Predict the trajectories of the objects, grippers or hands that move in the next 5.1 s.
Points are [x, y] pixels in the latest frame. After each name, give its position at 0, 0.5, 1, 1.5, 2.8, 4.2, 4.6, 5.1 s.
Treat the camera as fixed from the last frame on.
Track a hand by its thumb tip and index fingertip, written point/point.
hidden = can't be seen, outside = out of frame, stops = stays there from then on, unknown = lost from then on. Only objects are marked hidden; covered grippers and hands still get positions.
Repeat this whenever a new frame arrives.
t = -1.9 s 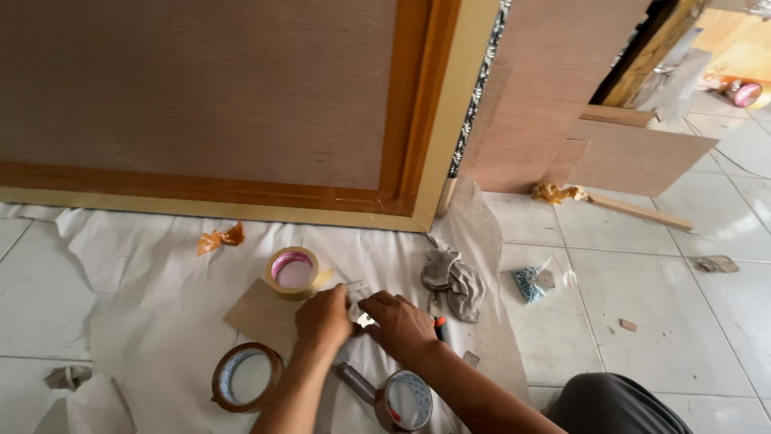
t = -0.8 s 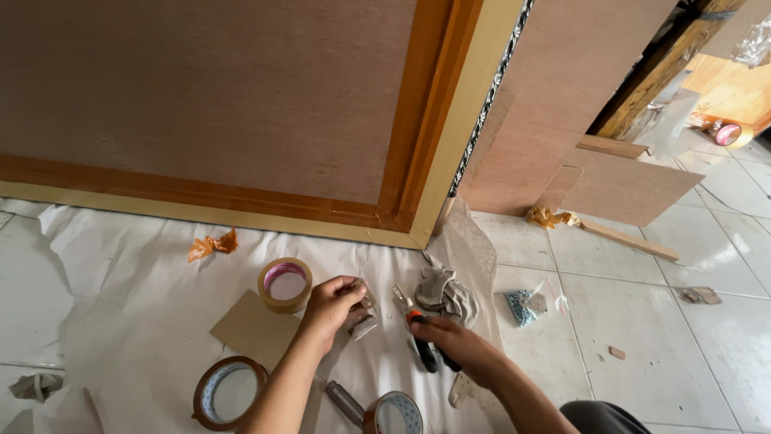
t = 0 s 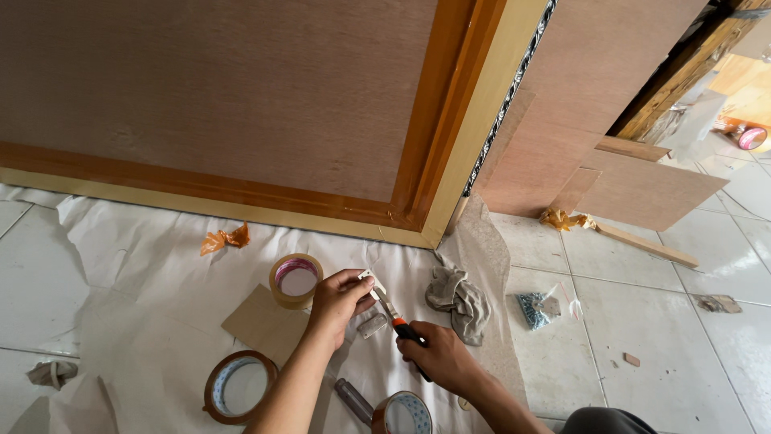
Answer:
small metal bracket: [369, 280] [366, 281] [365, 280] [365, 280] [362, 282] [376, 284] [385, 285] [374, 278]
left hand: [373, 280]/[370, 277] [371, 281]/[370, 278] [369, 280]/[368, 277] [369, 278]/[368, 281] [369, 282]/[372, 282] [375, 284]/[373, 294] [382, 288]/[386, 284] [367, 274]/[372, 271]
right hand: [403, 343]/[408, 356] [400, 343]/[409, 358] [393, 336]/[406, 357] [392, 334]/[406, 356] [388, 337]/[399, 361] [392, 334]/[408, 363] [398, 329]/[415, 356] [404, 331]/[412, 357]

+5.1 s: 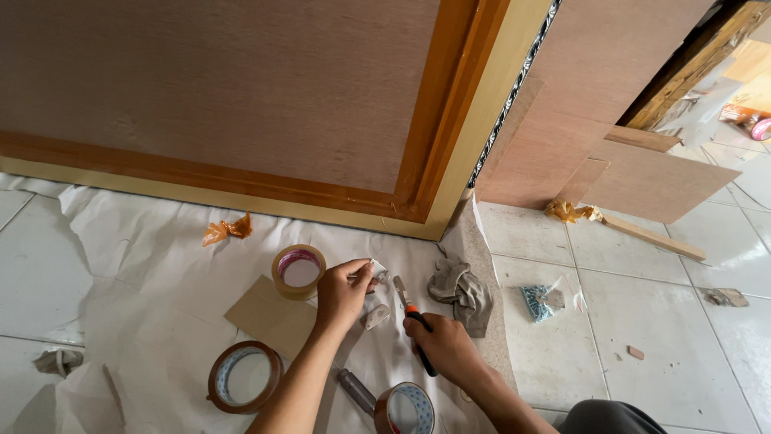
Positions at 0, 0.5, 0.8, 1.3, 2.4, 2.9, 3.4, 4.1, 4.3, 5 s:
left hand: [371, 265]/[375, 262] [367, 269]/[364, 269] [382, 274]/[380, 274] [387, 281]/[380, 277] [378, 259]/[381, 255] [379, 259]/[383, 257] [377, 256]/[375, 267] [377, 255]/[368, 276] stops
right hand: [407, 322]/[416, 348] [407, 325]/[424, 345] [407, 319]/[420, 338] [408, 319]/[425, 339] [407, 316]/[429, 336] [407, 316]/[423, 335] [403, 321]/[422, 298] [410, 321]/[400, 296] [410, 321]/[400, 297] [413, 323]/[404, 317]

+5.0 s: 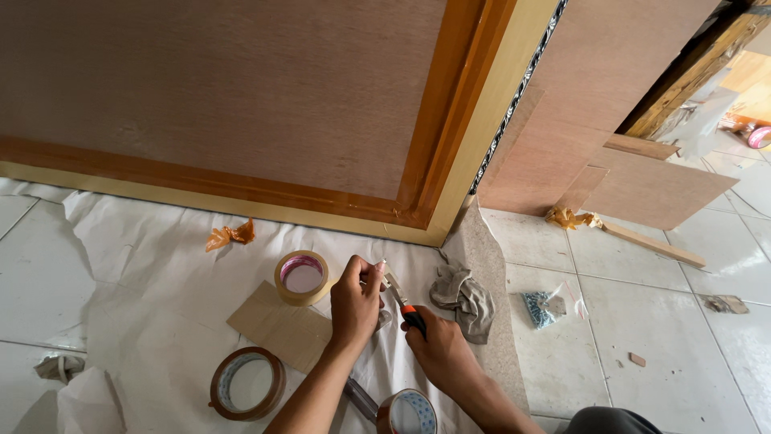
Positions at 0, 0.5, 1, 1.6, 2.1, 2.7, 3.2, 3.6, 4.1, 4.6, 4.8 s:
pliers with black and orange handles: [411, 315] [410, 320] [415, 318] [432, 319] [415, 330] [406, 329] [408, 328] [434, 321] [446, 325] [451, 335] [445, 337]
small metal bracket: [384, 271] [382, 282] [387, 279] [396, 291] [380, 281] [385, 290] [389, 292] [407, 298] [417, 305] [420, 310] [420, 314]
left hand: [380, 263]/[373, 283] [383, 271]/[366, 296] [388, 267]/[360, 292] [382, 274]/[370, 290] [372, 279]/[370, 277] [382, 283]/[383, 284] [380, 282]/[382, 284] [374, 294]/[380, 270] [391, 313]/[414, 300] [405, 313]/[416, 304] [395, 317]/[424, 300]
right hand: [415, 330]/[406, 324] [414, 333]/[406, 325] [412, 325]/[411, 324] [426, 327]/[444, 343] [418, 331]/[396, 340] [410, 336]/[395, 336] [410, 339]/[398, 336] [433, 329]/[434, 346] [444, 336]/[457, 354] [445, 342]/[462, 355] [441, 345]/[456, 357]

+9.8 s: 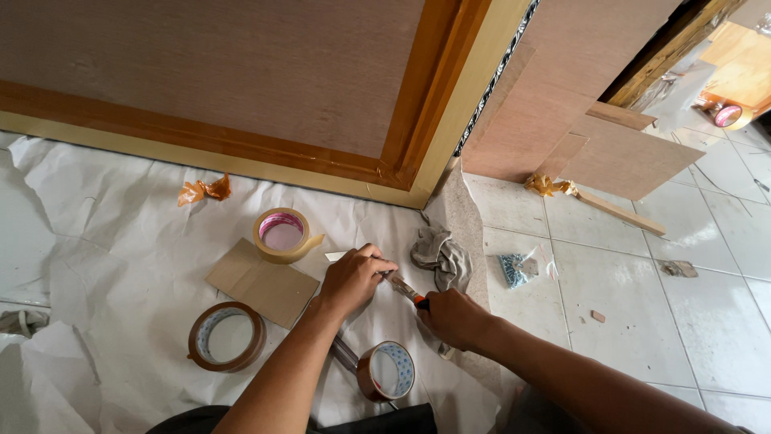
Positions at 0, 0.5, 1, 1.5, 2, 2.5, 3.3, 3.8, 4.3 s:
pliers with black and orange handles: [422, 303] [424, 300] [424, 301] [423, 297] [423, 294] [426, 295] [405, 284] [400, 299] [402, 297]
small metal bracket: [390, 275] [391, 276] [390, 275] [383, 268] [382, 267] [388, 276] [378, 253] [372, 246] [406, 244]
left hand: [378, 277]/[393, 268] [378, 277]/[393, 267] [379, 279]/[394, 265] [376, 285]/[388, 255] [375, 288]/[384, 255] [382, 295]/[394, 254] [380, 256]/[386, 248] [369, 236]/[365, 239] [399, 254]/[400, 247]
right hand: [425, 311]/[432, 313] [429, 309]/[436, 311] [420, 313]/[434, 316] [423, 309]/[438, 314] [418, 311]/[436, 315] [420, 314]/[441, 317] [408, 281]/[390, 298] [395, 294]/[396, 296] [416, 248]/[412, 244]

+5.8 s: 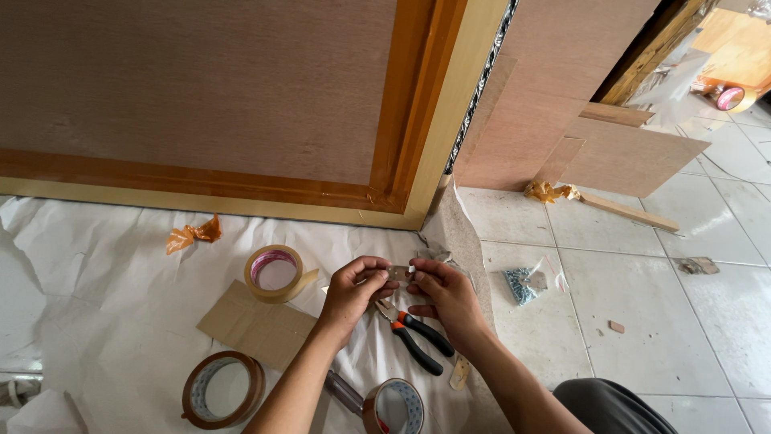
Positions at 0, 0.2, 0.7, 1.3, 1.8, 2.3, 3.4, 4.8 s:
pliers with black and orange handles: [404, 325] [404, 325] [404, 325] [404, 325] [402, 326] [408, 302] [393, 302] [400, 312]
small metal bracket: [401, 274] [401, 272] [402, 274] [400, 276] [387, 273] [367, 264] [357, 268] [379, 294]
left hand: [385, 274]/[390, 265] [385, 274]/[388, 264] [388, 278]/[388, 266] [387, 275]/[388, 266] [380, 272]/[378, 268] [360, 258]/[362, 260] [356, 245]/[349, 276] [378, 281]/[373, 294]
right hand: [415, 276]/[412, 264] [416, 277]/[413, 264] [416, 277]/[414, 265] [412, 281]/[411, 271] [402, 307]/[412, 300] [407, 304]/[429, 330] [393, 307]/[387, 324] [395, 317]/[416, 337]

